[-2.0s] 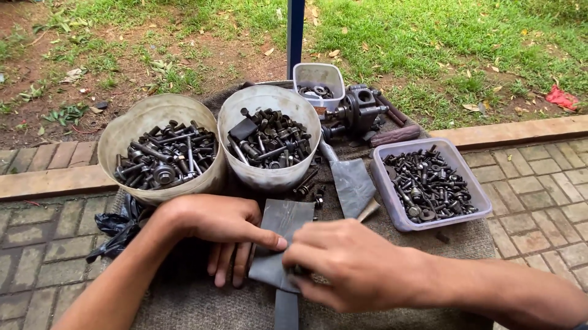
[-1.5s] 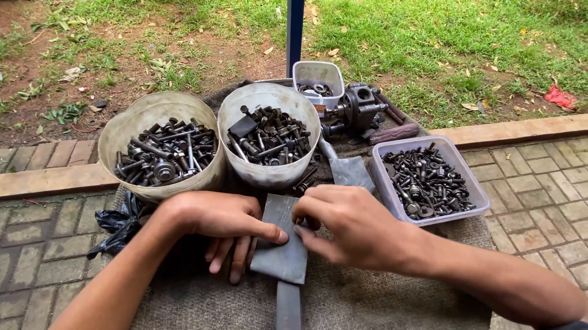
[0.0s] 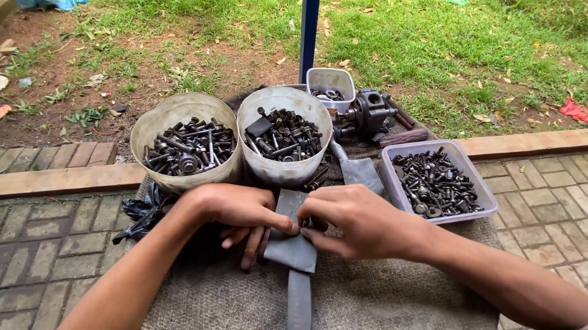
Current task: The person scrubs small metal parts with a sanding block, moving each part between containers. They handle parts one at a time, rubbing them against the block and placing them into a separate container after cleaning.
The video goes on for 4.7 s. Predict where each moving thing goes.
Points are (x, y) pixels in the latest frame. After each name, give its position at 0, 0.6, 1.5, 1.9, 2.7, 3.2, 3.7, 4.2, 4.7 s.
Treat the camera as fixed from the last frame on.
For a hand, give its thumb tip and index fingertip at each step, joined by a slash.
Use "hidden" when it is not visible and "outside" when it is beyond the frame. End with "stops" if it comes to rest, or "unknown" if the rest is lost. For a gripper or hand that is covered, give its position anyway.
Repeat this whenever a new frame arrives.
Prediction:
small dark metal part: (314, 223) (317, 221) (315, 224) (319, 219) (315, 227) (313, 250) (319, 217) (312, 234) (314, 230)
right hand: (306, 232)/(302, 222) (311, 227)/(311, 220) (305, 234)/(305, 222) (308, 225)/(310, 217) (307, 234)/(305, 224) (302, 255)/(303, 247) (307, 221)/(311, 213) (301, 238)/(303, 230) (302, 231)/(304, 225)

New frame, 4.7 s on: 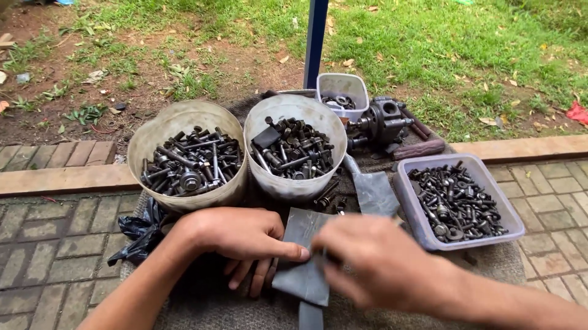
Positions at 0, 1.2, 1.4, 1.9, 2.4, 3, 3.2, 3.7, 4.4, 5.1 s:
small dark metal part: (329, 258) (331, 247) (331, 250) (322, 278) (327, 258) (321, 270) (320, 269) (324, 268) (329, 255) (329, 250)
left hand: (308, 257)/(262, 281) (310, 256)/(255, 290) (310, 257)/(256, 292) (306, 260)/(253, 292) stops
right hand: (316, 259)/(318, 252) (318, 248)/(319, 240) (318, 256)/(319, 245) (310, 284)/(317, 275) (315, 259)/(323, 255) (316, 278)/(318, 268) (312, 275)/(315, 266) (310, 276)/(314, 264) (317, 256)/(321, 246) (322, 255)/(318, 246)

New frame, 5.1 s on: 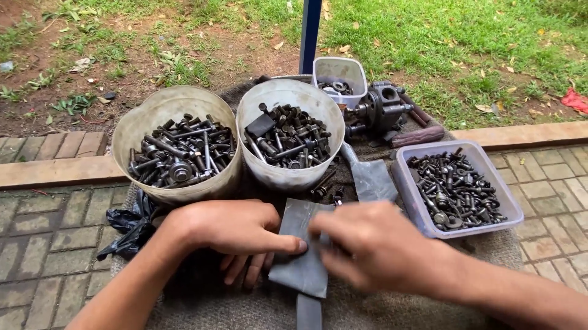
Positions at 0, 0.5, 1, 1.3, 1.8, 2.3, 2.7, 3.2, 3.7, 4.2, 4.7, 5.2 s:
small dark metal part: (327, 241) (332, 228) (321, 267) (323, 264) (325, 264) (330, 227) (326, 260) (331, 230) (322, 263) (321, 272) (332, 228) (325, 256)
right hand: (320, 247)/(315, 238) (319, 233)/(322, 224) (316, 276)/(308, 264) (317, 270)/(306, 255) (319, 271)/(313, 258) (322, 234)/(322, 224) (319, 266)/(319, 253) (322, 237)/(323, 225) (317, 267)/(316, 255) (317, 276)/(310, 261) (321, 232)/(324, 224) (319, 262)/(319, 249)

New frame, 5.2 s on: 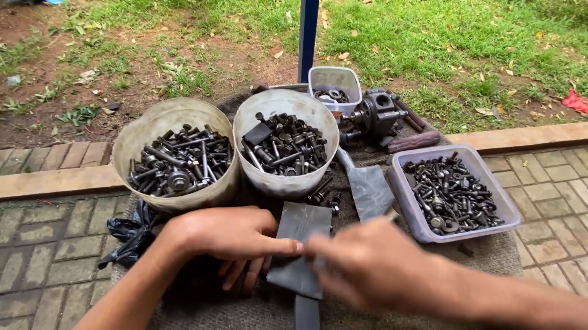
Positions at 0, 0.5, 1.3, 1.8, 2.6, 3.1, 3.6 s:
small dark metal part: (322, 261) (317, 287) (327, 235) (325, 239) (320, 260) (325, 238) (327, 241)
left hand: (302, 250)/(245, 287) (302, 257)/(247, 286) (304, 252)/(245, 289) (304, 252)/(247, 286) (304, 251)/(252, 278) stops
right hand: (316, 267)/(316, 254) (312, 281)/(316, 280) (317, 240)/(319, 230) (311, 248)/(323, 238) (307, 268)/(314, 258) (313, 242)/(315, 233) (316, 246)/(316, 236)

